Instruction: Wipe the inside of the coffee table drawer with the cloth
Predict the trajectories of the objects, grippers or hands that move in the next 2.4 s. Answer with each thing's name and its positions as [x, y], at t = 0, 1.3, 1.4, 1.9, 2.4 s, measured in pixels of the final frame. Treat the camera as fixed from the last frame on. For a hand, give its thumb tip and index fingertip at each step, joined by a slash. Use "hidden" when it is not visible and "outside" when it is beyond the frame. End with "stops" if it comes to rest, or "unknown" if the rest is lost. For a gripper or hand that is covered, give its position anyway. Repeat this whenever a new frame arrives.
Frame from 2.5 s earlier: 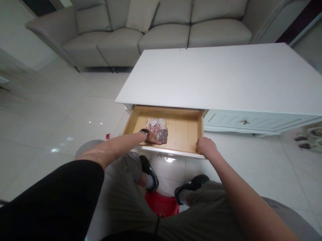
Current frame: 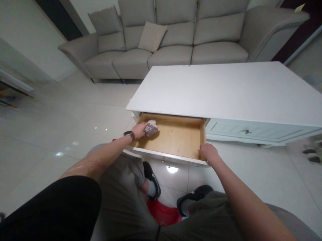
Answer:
patterned purple and beige cloth: hidden [142, 123] [141, 123] [131, 137] hidden

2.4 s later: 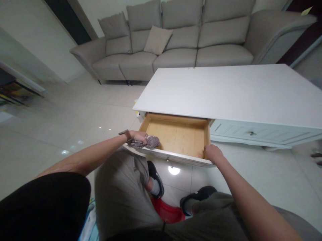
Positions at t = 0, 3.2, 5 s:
patterned purple and beige cloth: hidden [160, 121] [173, 123]

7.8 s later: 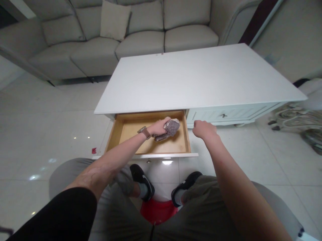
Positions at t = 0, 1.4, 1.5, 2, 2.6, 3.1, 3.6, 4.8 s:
left hand: [168, 133]/[174, 122] [168, 144]/[173, 136] stops

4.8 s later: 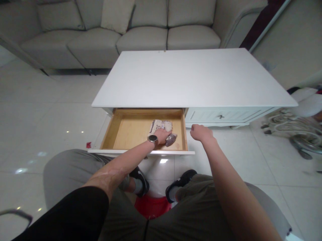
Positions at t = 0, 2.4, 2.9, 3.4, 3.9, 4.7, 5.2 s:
patterned purple and beige cloth: [164, 131] [174, 138] [181, 143] [159, 123] [173, 129] [147, 127] [147, 128]
left hand: [166, 140]/[171, 133] [173, 140]/[181, 133] [175, 145]/[185, 144] [158, 129]/[162, 122] [174, 136]/[181, 133] [145, 134]/[153, 130] [148, 136]/[154, 132]
right hand: [193, 131]/[192, 130] [191, 130]/[190, 130] [191, 128]/[191, 128] [189, 127]/[189, 127] [189, 129]/[190, 129] [189, 130]/[189, 130] [186, 134]/[183, 126]

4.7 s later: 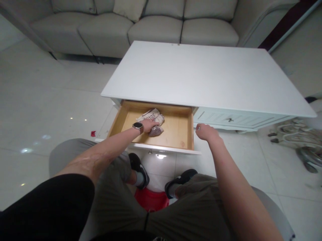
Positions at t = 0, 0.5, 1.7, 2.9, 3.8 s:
patterned purple and beige cloth: [153, 122] [154, 123] [154, 122] [174, 133] [175, 134]
left hand: [151, 129]/[159, 126] [153, 132]/[159, 128] [157, 132]/[161, 126] [170, 136]/[180, 130] [175, 138]/[183, 133]
right hand: [198, 130]/[197, 130] [193, 133]/[191, 125] [236, 159]/[238, 156] [190, 129]/[189, 120] [190, 129]/[189, 122]

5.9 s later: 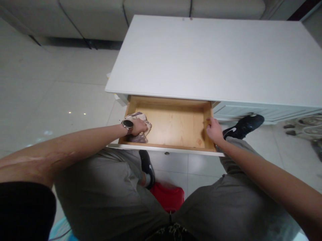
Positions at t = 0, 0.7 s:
patterned purple and beige cloth: [139, 128] [137, 138]
left hand: [141, 133]/[143, 133] [131, 140]/[136, 138]

